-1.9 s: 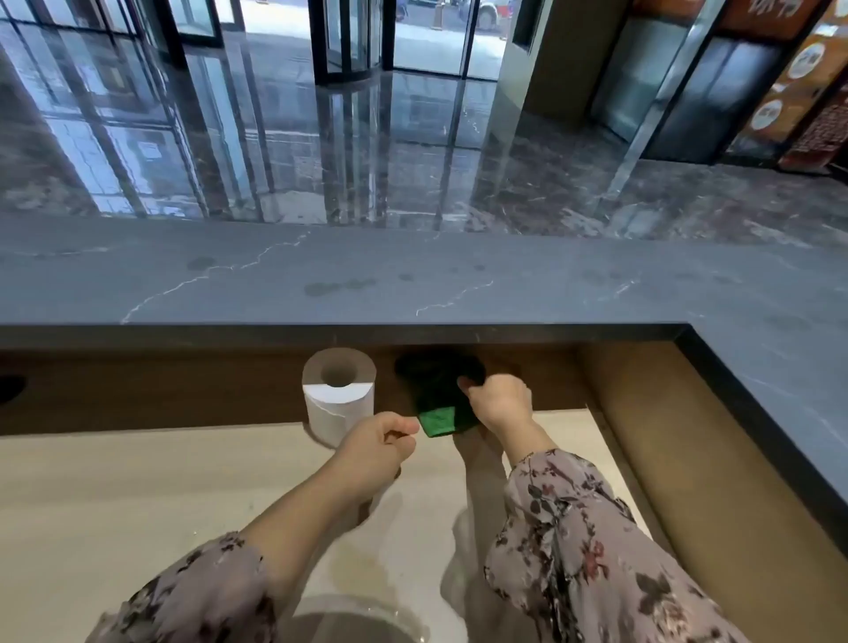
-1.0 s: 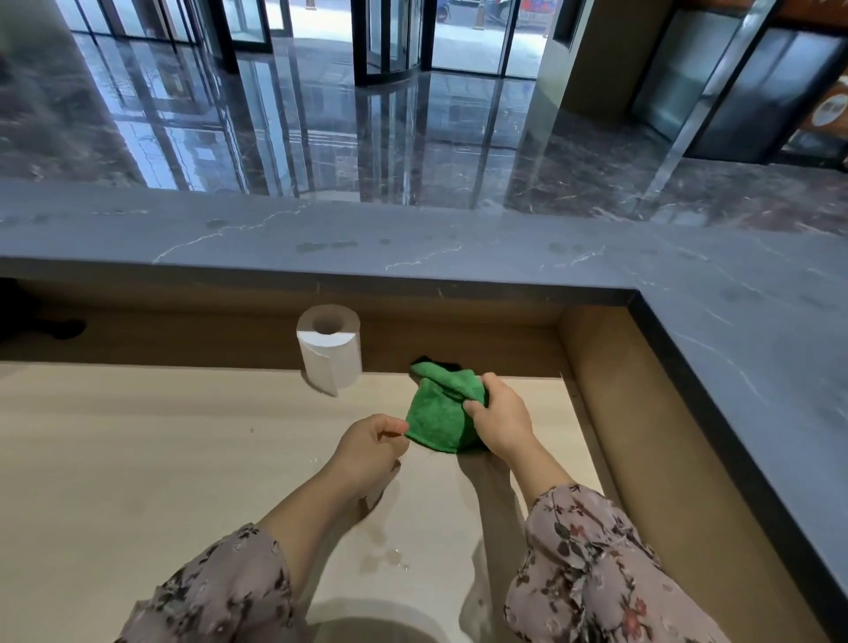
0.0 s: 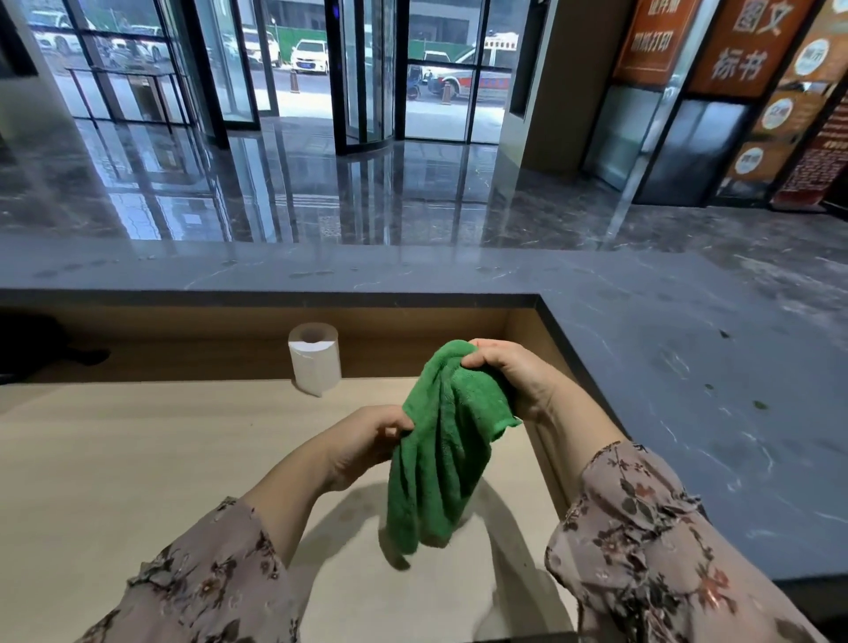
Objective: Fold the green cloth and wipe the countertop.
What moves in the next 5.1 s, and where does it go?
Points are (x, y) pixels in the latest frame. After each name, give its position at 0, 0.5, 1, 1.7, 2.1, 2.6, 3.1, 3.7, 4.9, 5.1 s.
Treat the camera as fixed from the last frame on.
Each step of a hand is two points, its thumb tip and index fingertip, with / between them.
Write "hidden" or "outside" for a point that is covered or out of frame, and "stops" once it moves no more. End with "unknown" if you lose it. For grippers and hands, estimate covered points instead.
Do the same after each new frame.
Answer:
green cloth: (444, 437) (411, 449) (426, 401) (439, 382) (451, 380) (443, 418) (437, 442) (504, 519) (440, 541) (532, 551)
left hand: (416, 423)/(424, 431) (409, 384)/(420, 396) (391, 359)/(401, 361) (390, 349)/(407, 337) (412, 395)/(402, 314) (393, 403)/(413, 384) (397, 429)/(407, 422) (446, 470)/(471, 461) (320, 597)/(312, 472) (320, 597)/(312, 472)
right hand: (458, 366)/(456, 362) (426, 403)/(414, 430) (461, 374)/(463, 355) (493, 344)/(492, 327) (491, 331)/(495, 343) (476, 403)/(491, 365) (482, 440)/(467, 435) (516, 561)/(520, 541) (409, 533)/(430, 486) (502, 525)/(528, 492)

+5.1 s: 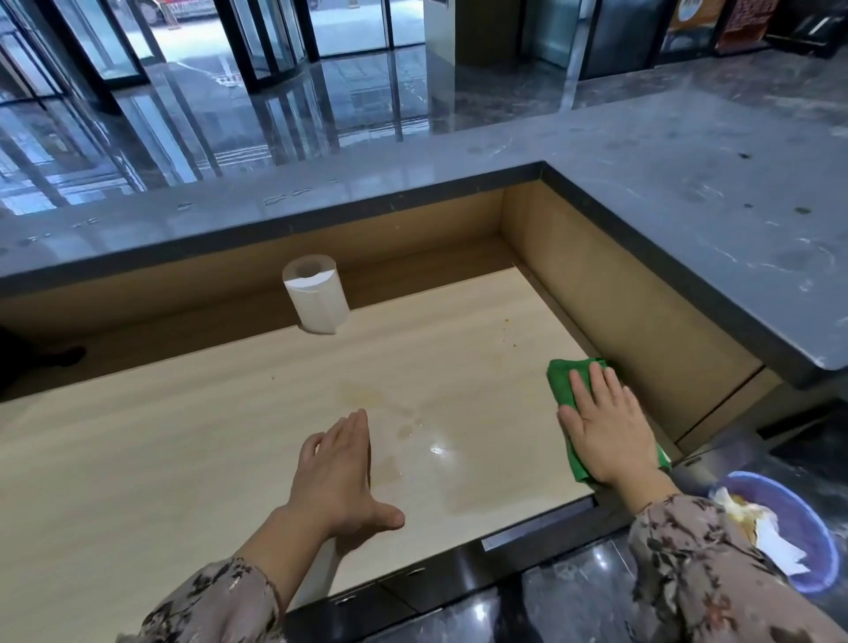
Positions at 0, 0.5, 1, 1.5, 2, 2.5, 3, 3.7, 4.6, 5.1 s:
green cloth: (596, 414) (428, 437) (508, 402) (411, 464) (578, 409) (387, 394) (534, 361) (410, 346) (422, 313) (467, 283)
left hand: (410, 508)/(360, 401) (359, 531)/(311, 430) (359, 539)/(320, 442) (355, 541)/(322, 457) (354, 535)/(333, 492) (351, 533)/(320, 454) (353, 500)/(323, 488) (404, 388)/(344, 331) stops
right hand: (563, 399)/(578, 364) (391, 428)/(418, 390) (475, 396)/(481, 359) (372, 463)/(392, 416) (547, 400)/(560, 365) (351, 397)/(364, 359) (509, 355)/(524, 326) (388, 352)/(381, 324) (401, 312)/(399, 293) (441, 278)/(456, 271)

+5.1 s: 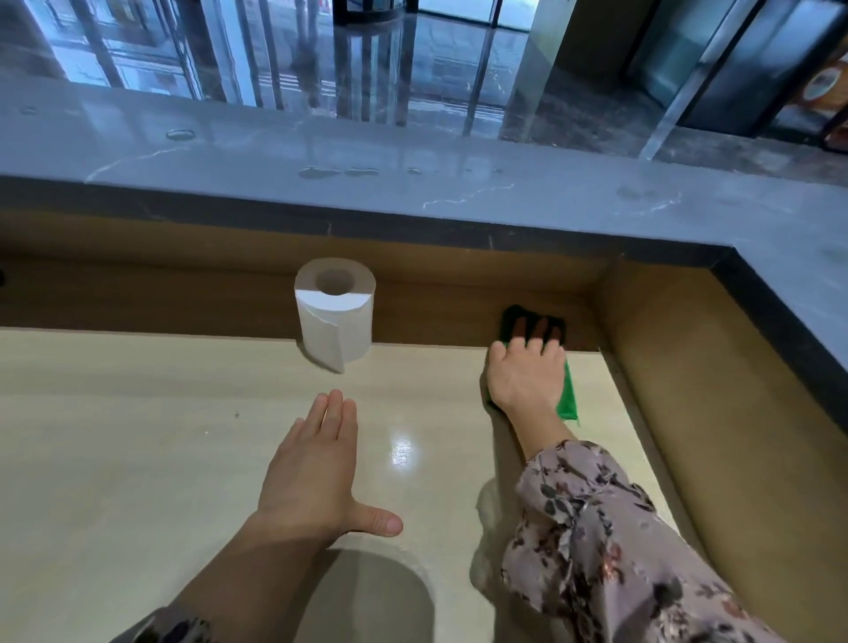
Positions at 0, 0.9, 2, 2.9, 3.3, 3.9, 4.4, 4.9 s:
green cloth: (535, 358) (555, 339) (617, 446) outside (395, 543) outside outside outside
left hand: (408, 517)/(348, 387) (409, 517)/(347, 385) (409, 525)/(348, 391) (90, 557)/(78, 468) outside outside outside outside
right hand: (505, 341)/(523, 333) (525, 332)/(546, 300) (593, 437)/(609, 397) outside/(177, 638) (345, 542)/(372, 470) outside outside outside

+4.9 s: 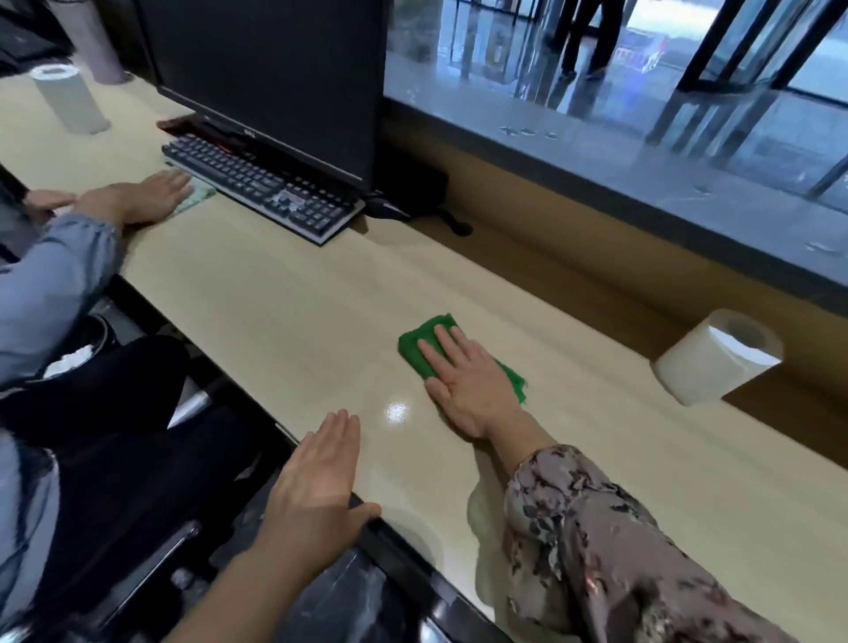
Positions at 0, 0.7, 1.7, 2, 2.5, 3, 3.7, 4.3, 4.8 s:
green cloth: (453, 365) (400, 428) (485, 425) (592, 383) (564, 420) (480, 298) (600, 363) (615, 324) (655, 433)
left hand: (386, 482)/(351, 394) (388, 482)/(340, 388) (458, 480)/(435, 419) (460, 472)/(431, 447) (462, 408)/(444, 400) (491, 376)/(475, 302) (506, 386)/(503, 311) (504, 393)/(500, 314) (514, 386)/(511, 338)
right hand: (428, 374)/(422, 335) (371, 470)/(350, 428) (453, 450)/(442, 407) (558, 379)/(562, 341) (531, 436)/(524, 402) (460, 310)/(451, 281) (566, 348)/(583, 329) (583, 312)/(601, 288) (614, 429)/(630, 404)

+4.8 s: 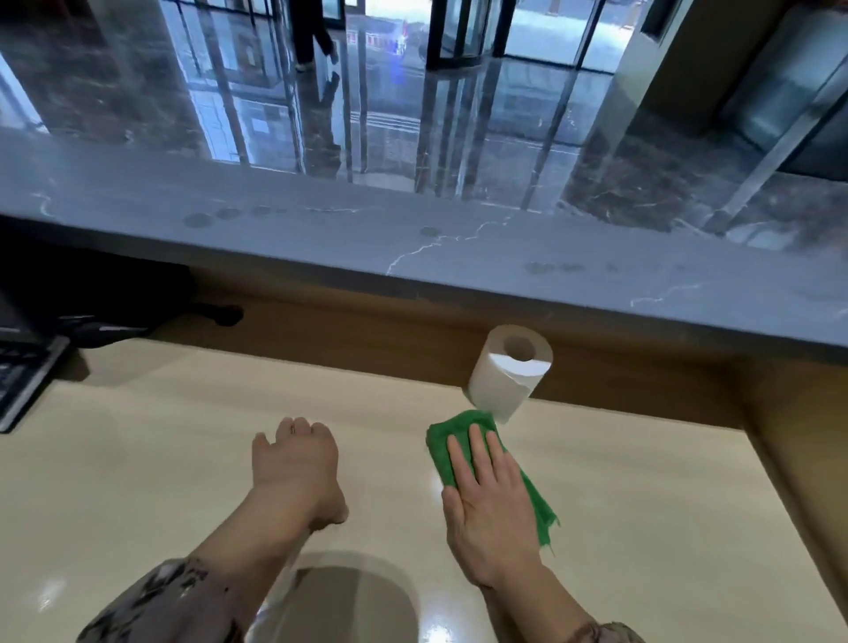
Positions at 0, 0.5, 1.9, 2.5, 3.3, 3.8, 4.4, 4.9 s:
green cloth: (485, 472) (597, 500) (605, 392) (437, 356) (713, 449) (448, 518) (780, 605) (563, 545)
white toilet paper roll: (509, 371) (513, 369) (359, 381) stops
left hand: (332, 509)/(316, 443) (539, 396)/(483, 352) (459, 485)/(448, 400) (452, 505)/(426, 409) (461, 518)/(428, 423) (417, 566)/(397, 482) (433, 593)/(423, 470) (357, 601)/(359, 497)
right hand: (449, 491)/(457, 449) (558, 495)/(574, 460) (575, 387)/(582, 356) (409, 362)/(412, 328) (685, 427)/(698, 417) (406, 548)/(413, 500) (727, 578)/(763, 545) (516, 515)/(560, 484)

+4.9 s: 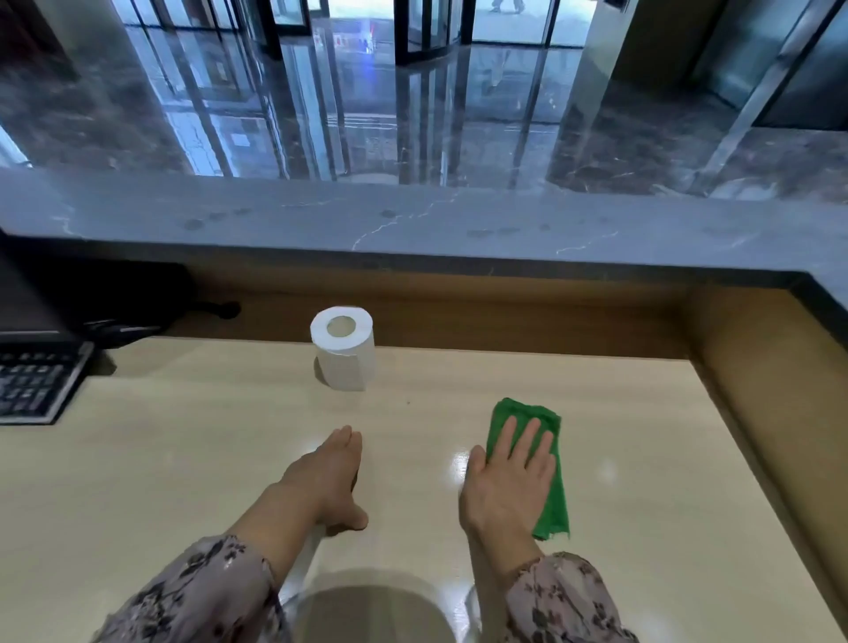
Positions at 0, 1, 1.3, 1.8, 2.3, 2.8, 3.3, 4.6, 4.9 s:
green cloth: (527, 461) (605, 446) (547, 444) (546, 283) (486, 236) (385, 219) (403, 211) (278, 204) (373, 196)
left hand: (359, 517)/(356, 441) (392, 506)/(350, 417) (411, 456)/(359, 368) (399, 384)/(337, 296) (337, 299)/(273, 219) (305, 295)/(270, 216) (300, 298)/(271, 219) (230, 280)/(153, 229) (236, 278)/(166, 231)
right hand: (487, 442)/(524, 415) (597, 474)/(601, 454) (554, 424)/(539, 434) (562, 245)/(545, 236) (471, 219)/(480, 202) (349, 204)/(360, 176) (382, 194)/(388, 171) (254, 194)/(257, 171) (350, 182)/(365, 163)

